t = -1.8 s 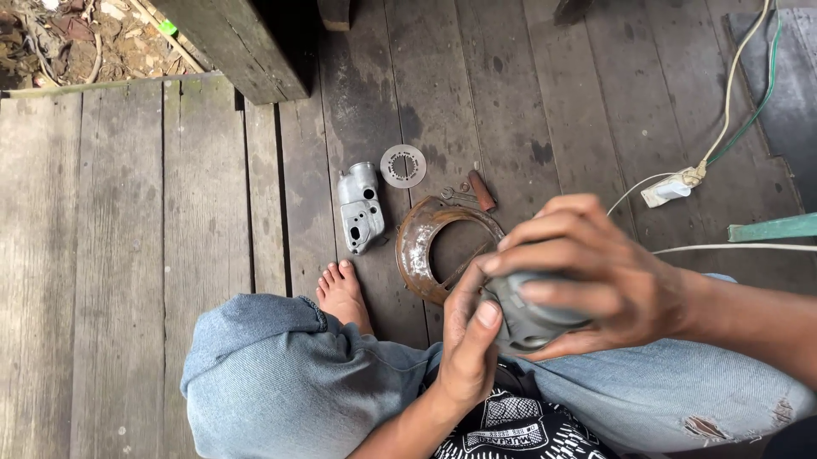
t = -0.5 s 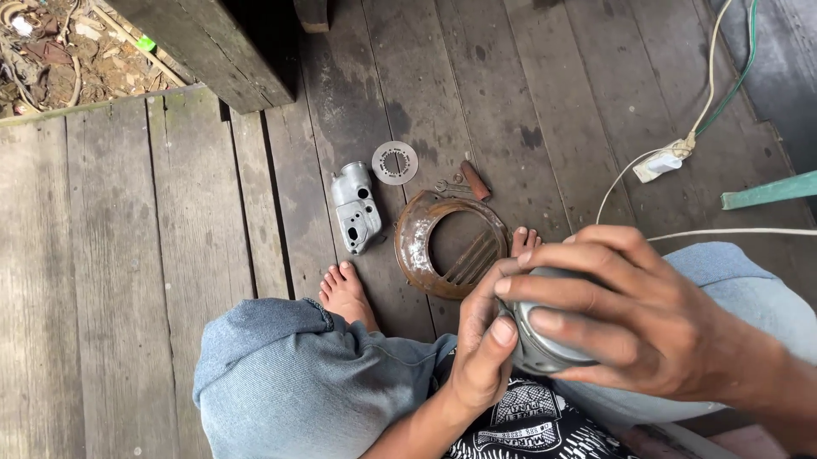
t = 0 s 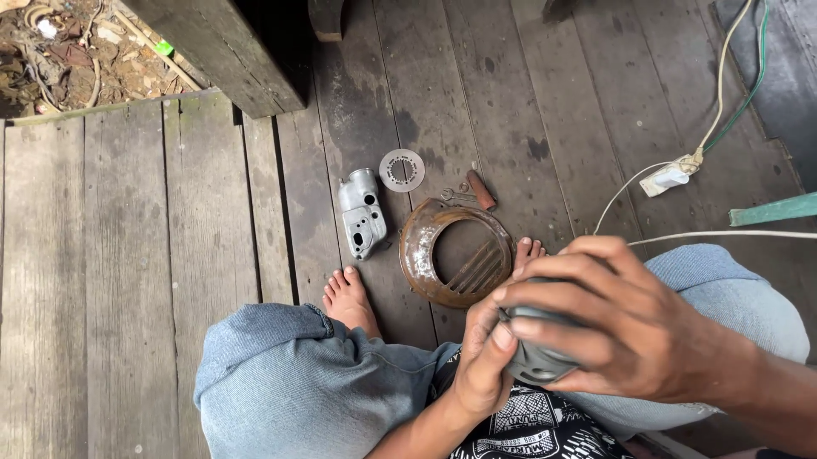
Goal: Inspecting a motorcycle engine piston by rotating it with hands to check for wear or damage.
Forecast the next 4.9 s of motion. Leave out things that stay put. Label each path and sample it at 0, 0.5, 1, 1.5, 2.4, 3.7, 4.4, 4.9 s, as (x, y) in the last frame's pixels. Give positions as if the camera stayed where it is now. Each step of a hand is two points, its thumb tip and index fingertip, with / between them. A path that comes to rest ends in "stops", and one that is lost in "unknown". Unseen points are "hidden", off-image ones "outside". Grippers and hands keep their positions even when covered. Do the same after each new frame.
gray metal piston: (541, 334) (542, 345) (541, 316) (548, 313) (552, 298) (652, 294) (593, 250) (574, 255)
left hand: (514, 333)/(538, 264) (523, 351)/(551, 319) (536, 344)/(548, 274) (513, 307)/(553, 268) (543, 306)/(533, 271) (654, 314)/(598, 248) (574, 264)/(560, 204) (569, 258)/(554, 208)
right hand: (536, 376)/(520, 325) (530, 421)/(504, 318) (550, 379)/(535, 326) (559, 363)/(556, 322) (573, 333)/(580, 312) (700, 377)/(638, 249) (609, 332)/(564, 203) (621, 301)/(581, 178)

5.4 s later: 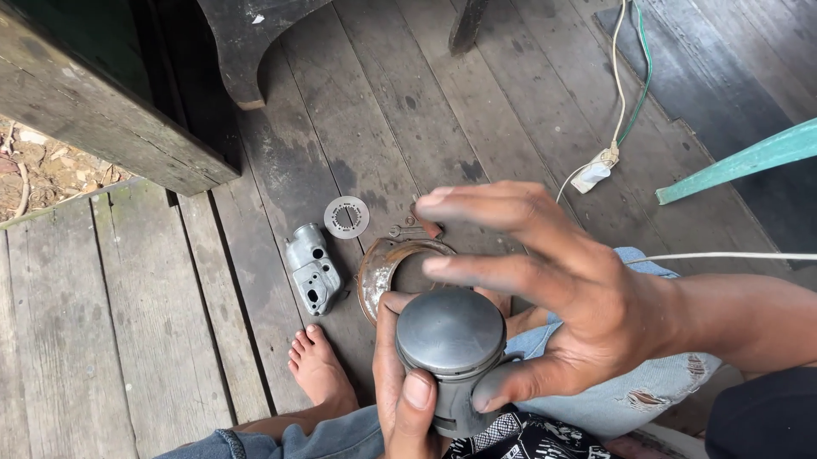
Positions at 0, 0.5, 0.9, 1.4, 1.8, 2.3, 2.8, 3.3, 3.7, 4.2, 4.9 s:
gray metal piston: (452, 357) (449, 358) (445, 356) (449, 357) (451, 354) (455, 352) (456, 352) (455, 351) (452, 346) (464, 345) (461, 353)
left hand: (424, 377)/(440, 310) (418, 369)/(435, 312) (415, 371)/(434, 308) (417, 367)/(429, 302) (423, 365)/(436, 299) (425, 362)/(444, 307) (426, 368)/(437, 277) (431, 361)/(448, 288) (418, 355)/(439, 308) (438, 353)/(442, 296) (436, 366)/(448, 309)
right hand: (474, 408)/(438, 270) (480, 417)/(437, 286) (471, 445)/(414, 326) (484, 436)/(420, 289) (479, 424)/(422, 281) (476, 435)/(423, 309) (478, 453)/(420, 330) (479, 438)/(436, 318) (485, 409)/(456, 251) (482, 424)/(444, 270) (472, 437)/(439, 298)

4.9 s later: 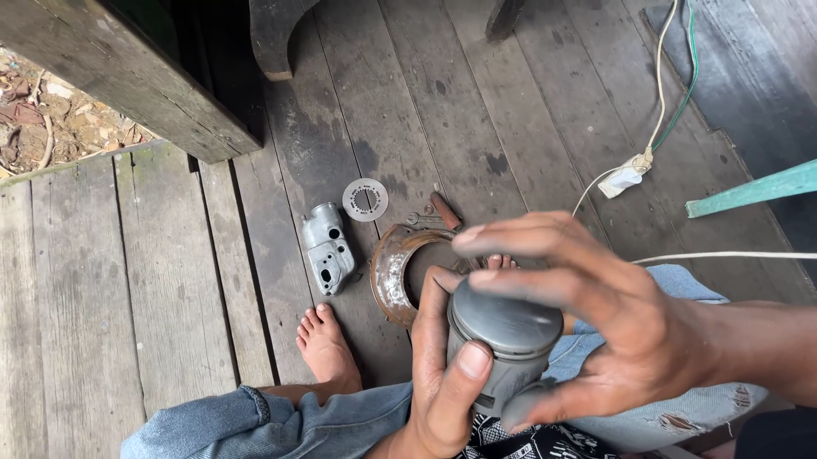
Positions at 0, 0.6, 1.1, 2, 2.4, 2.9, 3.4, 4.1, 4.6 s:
left hand: (480, 352)/(488, 297) (483, 342)/(491, 295) (480, 342)/(489, 293) (478, 340)/(484, 267) (476, 340)/(485, 286) (476, 343)/(487, 290) (474, 341)/(484, 284) (474, 345)/(488, 286) (474, 339)/(483, 273)
right hand: (505, 428)/(487, 283) (532, 405)/(516, 233) (536, 406)/(517, 238) (517, 417)/(478, 297) (536, 386)/(516, 240) (535, 399)/(516, 247) (534, 406)/(510, 248) (522, 431)/(480, 290) (519, 426)/(484, 280)

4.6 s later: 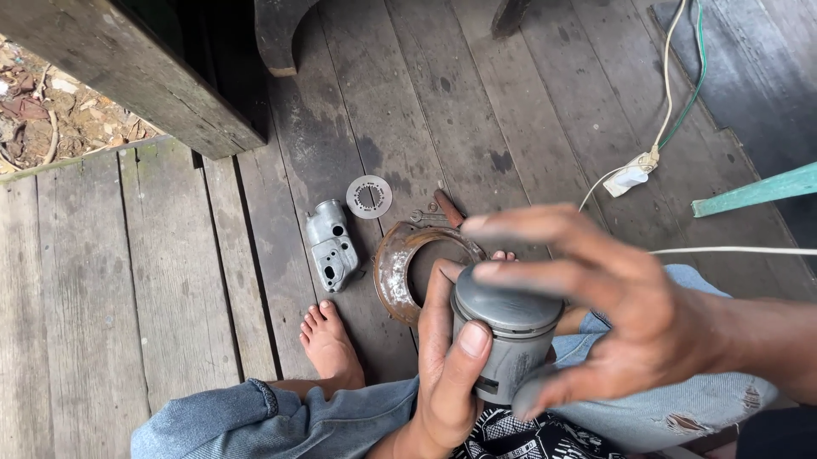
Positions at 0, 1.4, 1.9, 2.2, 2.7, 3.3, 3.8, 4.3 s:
left hand: (478, 336)/(487, 271) (479, 346)/(476, 246) (476, 342)/(483, 261) (469, 340)/(484, 268) (468, 337)/(478, 265) (467, 331)/(486, 286) (474, 331)/(488, 270) (475, 334)/(492, 279)
right hand: (522, 424)/(488, 277) (527, 438)/(477, 290) (522, 430)/(473, 286) (515, 428)/(471, 279) (512, 416)/(474, 281) (518, 401)/(501, 244) (525, 384)/(515, 229) (529, 380)/(509, 229)

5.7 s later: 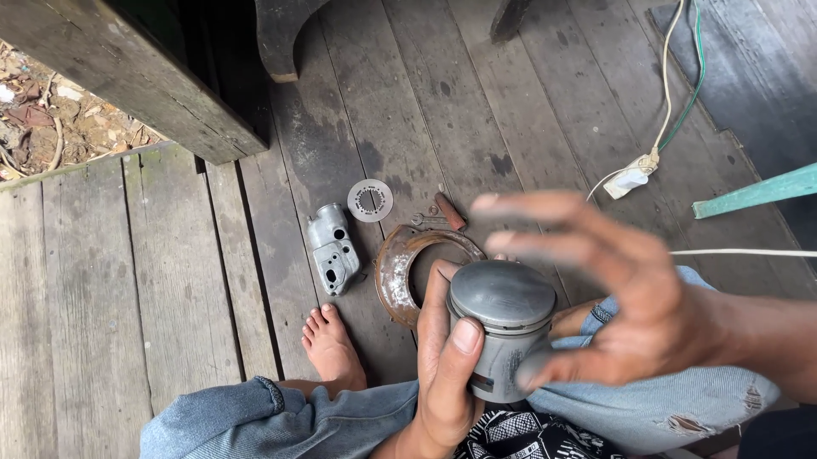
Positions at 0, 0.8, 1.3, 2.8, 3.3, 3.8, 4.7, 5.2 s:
right hand: (522, 392)/(500, 247) (524, 376)/(508, 227) (524, 381)/(508, 227) (520, 388)/(488, 283) (518, 389)/(487, 271) (518, 388)/(487, 279) (519, 395)/(484, 282) (516, 402)/(482, 291)

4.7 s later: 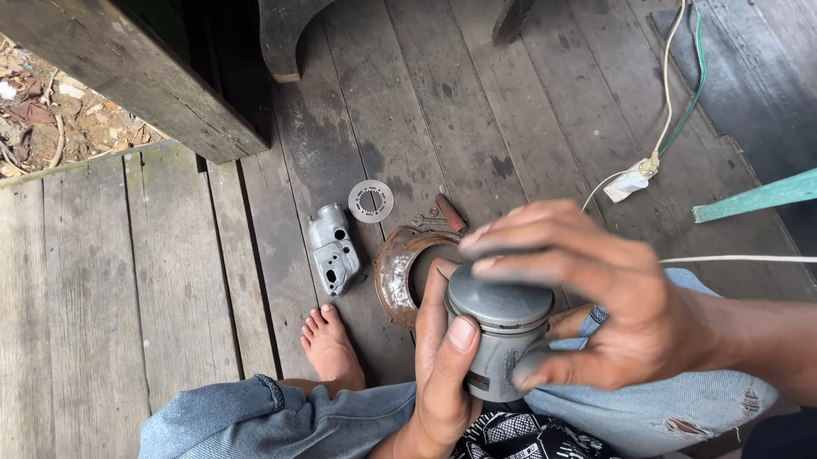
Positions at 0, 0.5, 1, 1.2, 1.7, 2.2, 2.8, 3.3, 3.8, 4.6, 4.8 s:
left hand: (467, 329)/(486, 277) (465, 330)/(488, 267) (466, 328)/(484, 280) (467, 328)/(483, 269) (465, 325)/(486, 281) (465, 323)/(487, 284) (466, 324)/(478, 252) (462, 324)/(478, 248) (463, 324)/(476, 258) (462, 322)/(486, 284) (462, 320)/(479, 279)
right hand: (518, 391)/(483, 279) (516, 398)/(481, 287) (515, 389)/(488, 278) (513, 396)/(484, 280) (513, 403)/(480, 274) (516, 381)/(492, 263) (507, 409)/(475, 277) (503, 416)/(467, 280) (509, 406)/(471, 274) (514, 376)/(491, 224) (509, 399)/(467, 260)

